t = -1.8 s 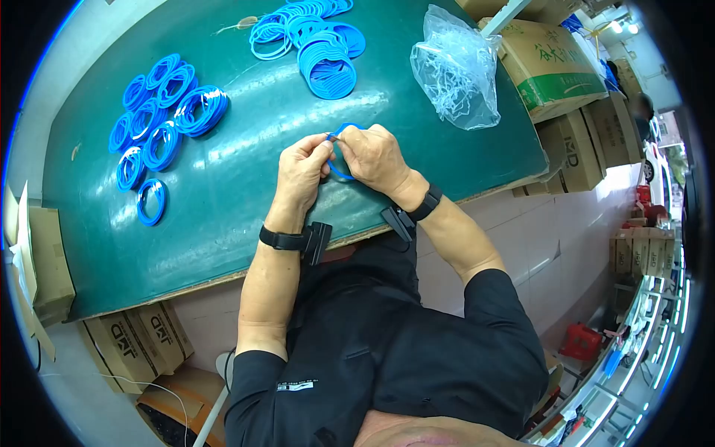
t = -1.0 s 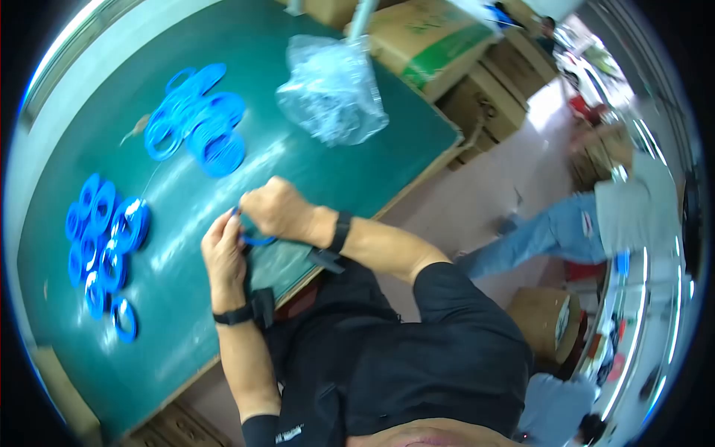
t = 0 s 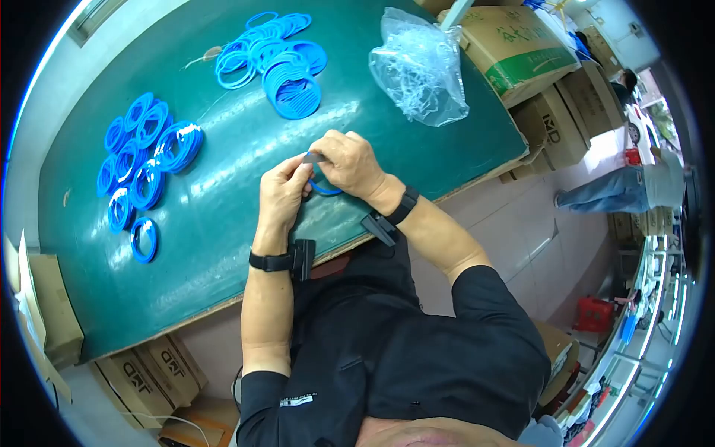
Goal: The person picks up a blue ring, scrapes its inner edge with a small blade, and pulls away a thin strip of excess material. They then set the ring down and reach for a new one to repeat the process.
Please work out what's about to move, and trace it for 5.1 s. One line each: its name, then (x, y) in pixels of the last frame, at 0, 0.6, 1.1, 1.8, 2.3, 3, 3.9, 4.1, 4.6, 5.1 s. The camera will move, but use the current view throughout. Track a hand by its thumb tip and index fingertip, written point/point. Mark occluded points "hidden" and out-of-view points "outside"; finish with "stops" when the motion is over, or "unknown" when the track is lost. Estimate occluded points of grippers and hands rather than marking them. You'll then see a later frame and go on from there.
blue plastic ring: (328, 172) (327, 178) (314, 185) (264, 164) (265, 163) (271, 162) (271, 159) (198, 175) (142, 238) (143, 240)
small metal blade: (314, 158) (312, 158) (309, 165) (353, 187) (387, 204) (432, 95) (376, 156) stops
thin translucent strip: hidden hidden hidden (314, 184) (329, 190) (409, 73) hidden hidden hidden hidden
left hand: (308, 165)/(313, 156) (305, 166)/(311, 159) (289, 157)/(295, 163) (239, 156)/(246, 158) (238, 157)/(248, 160) (240, 157)/(250, 159) (241, 158)/(248, 163) (170, 185)/(180, 189) (126, 252)/(131, 253) (217, 155)/(213, 151)
right hand: (318, 158)/(318, 154) (322, 159)/(323, 153) (318, 167)/(322, 161) (345, 203)/(348, 196) (372, 207)/(379, 204) (432, 93)/(433, 88) (366, 156)/(364, 147) stops

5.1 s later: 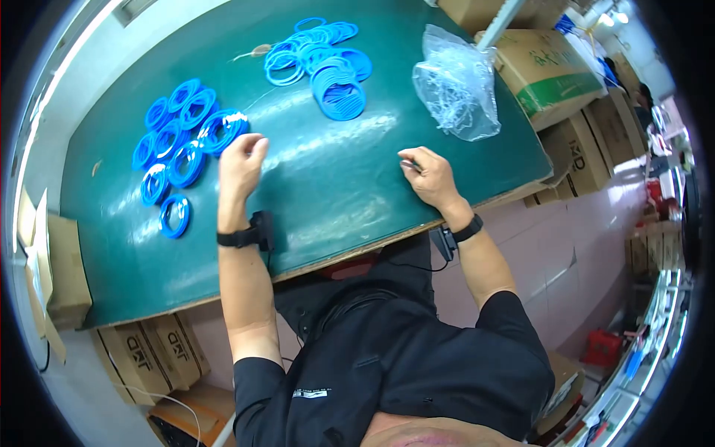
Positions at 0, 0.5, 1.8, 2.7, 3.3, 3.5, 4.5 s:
blue plastic ring: hidden (341, 103) (366, 172) (360, 166) stops
small metal blade: (413, 167) (412, 164) (370, 146) (348, 151) (349, 150) (346, 159) (344, 159)
left hand: (265, 142)/(261, 139) (325, 102)/(312, 105) (347, 160)/(350, 161) (343, 161)/(346, 159) stops
right hand: (405, 165)/(404, 156) (412, 167)/(412, 159) (369, 150)/(369, 145) (360, 156)/(359, 151) (358, 159)/(357, 155) (356, 166)/(354, 162) (356, 164)/(358, 164)

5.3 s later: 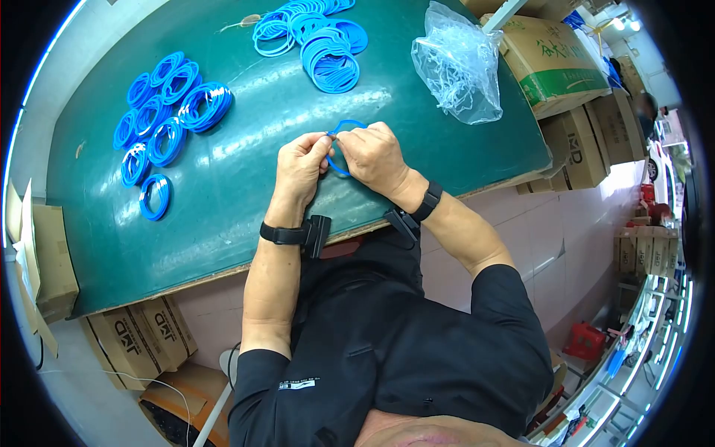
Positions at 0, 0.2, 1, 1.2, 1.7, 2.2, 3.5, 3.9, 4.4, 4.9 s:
blue plastic ring: (350, 149) (350, 148) (349, 149) (349, 148) (353, 154) (356, 154) (306, 137) (296, 135) (300, 138) (307, 135)
small metal blade: (333, 136) (335, 135) (333, 137) (342, 125) (339, 136) (338, 137) (391, 190) (457, 166) (466, 90) (475, 109)
thin translucent strip: hidden hidden hidden hidden hidden hidden (348, 167) (403, 176) (451, 87) hidden
left hand: (328, 139)/(335, 137) (329, 139)/(335, 136) (328, 139)/(334, 137) (329, 138)/(335, 136) (335, 141)/(339, 142) (338, 147)/(345, 152) (273, 128)/(284, 132) (266, 129)/(275, 133) (270, 129)/(279, 133) (273, 130)/(280, 137)
right hand: (345, 144)/(346, 143) (347, 139)/(348, 139) (347, 142)/(346, 139) (348, 133)/(349, 130) (346, 140)/(346, 133) (349, 139)/(348, 135) (384, 190)/(389, 187) (438, 169)/(440, 167) (466, 91)/(467, 85) (466, 105)/(477, 92)

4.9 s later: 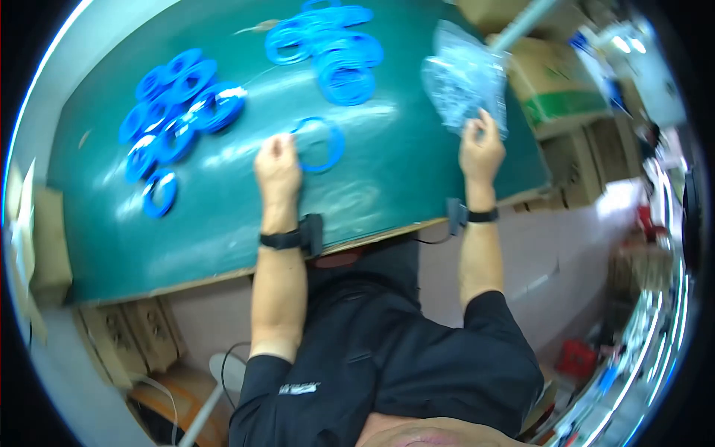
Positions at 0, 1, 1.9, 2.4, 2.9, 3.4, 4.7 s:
blue plastic ring: (317, 144) (161, 193) stops
blue plastic ring: hidden hidden (344, 92) (364, 151) (359, 156) stops
small metal blade: (479, 129) (419, 151) (412, 148) (388, 125) (378, 126) (351, 136) (350, 139)
left hand: (286, 136)/(293, 144) (183, 148)/(181, 147) (325, 90)/(316, 86) (344, 149)/(343, 148) (338, 150)/(342, 148) (342, 151)/(345, 148) (344, 152)/(349, 146)
right hand: (471, 124)/(482, 112) (410, 150)/(410, 144) (405, 149)/(406, 146) (382, 132)/(381, 132) (380, 133)/(385, 122) (361, 144)/(361, 139) (361, 150)/(361, 147)

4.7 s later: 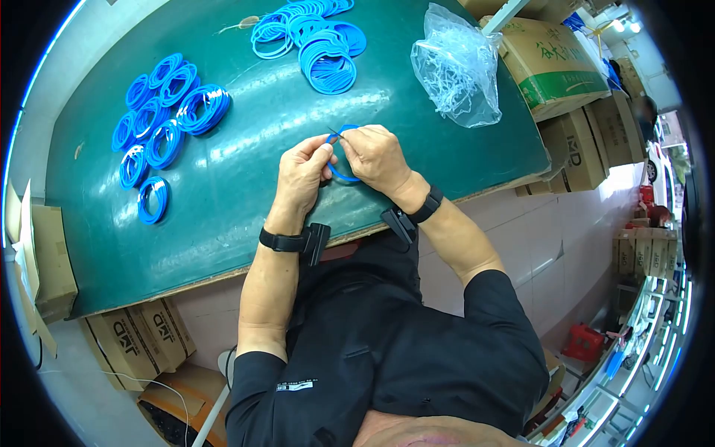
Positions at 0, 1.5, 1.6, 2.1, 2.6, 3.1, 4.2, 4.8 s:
blue plastic ring: (349, 154) (355, 161) (355, 163) (342, 162) (277, 128) (288, 130) (151, 196) (153, 200)
small metal blade: (335, 132) (342, 139) (343, 141) (341, 147) (411, 174) (459, 94) (426, 126) (407, 127)
thin translucent strip: hidden hidden hidden (326, 146) (394, 174) (450, 87) hidden hidden
left hand: (329, 146)/(335, 139) (341, 152)/(346, 148) (341, 154)/(346, 148) (320, 143)/(329, 145) (254, 135)/(260, 134) (262, 135)/(268, 134) (134, 205)/(136, 204) (243, 117)/(238, 112)
right hand: (347, 143)/(347, 140) (347, 141)/(350, 139) (346, 142)/(351, 141) (347, 150)/(348, 143) (402, 174)/(404, 176) (459, 96)/(462, 85) (420, 126)/(420, 119) (399, 127)/(398, 124)

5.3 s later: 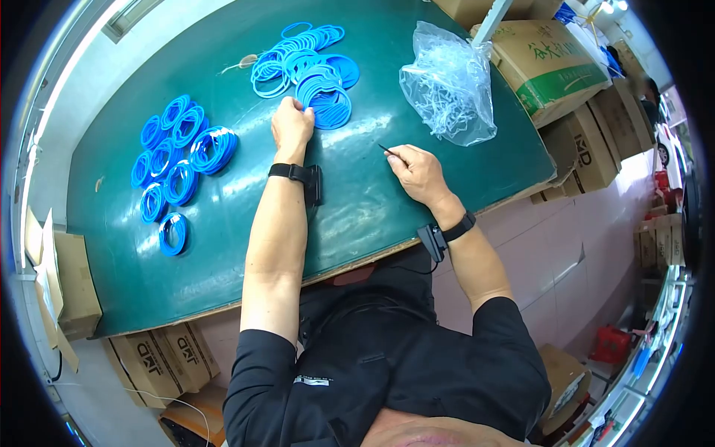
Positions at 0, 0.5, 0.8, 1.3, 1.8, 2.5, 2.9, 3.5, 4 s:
blue plastic ring: (327, 108) (324, 109) (341, 133) (349, 177) (347, 177) (353, 181) stops
small metal blade: (388, 151) (388, 151) (391, 131) (357, 146) (339, 159) (337, 169) stops
left hand: (310, 110)/(298, 109) (302, 115)/(296, 114) (322, 142)/(317, 141) (330, 175)/(335, 173) (332, 176)/(336, 166) stops
right hand: (393, 158)/(391, 155) (392, 158)/(390, 156) (390, 141)/(386, 138) (358, 155)/(354, 149) (347, 165)/(352, 162) (347, 170)/(349, 171) stops

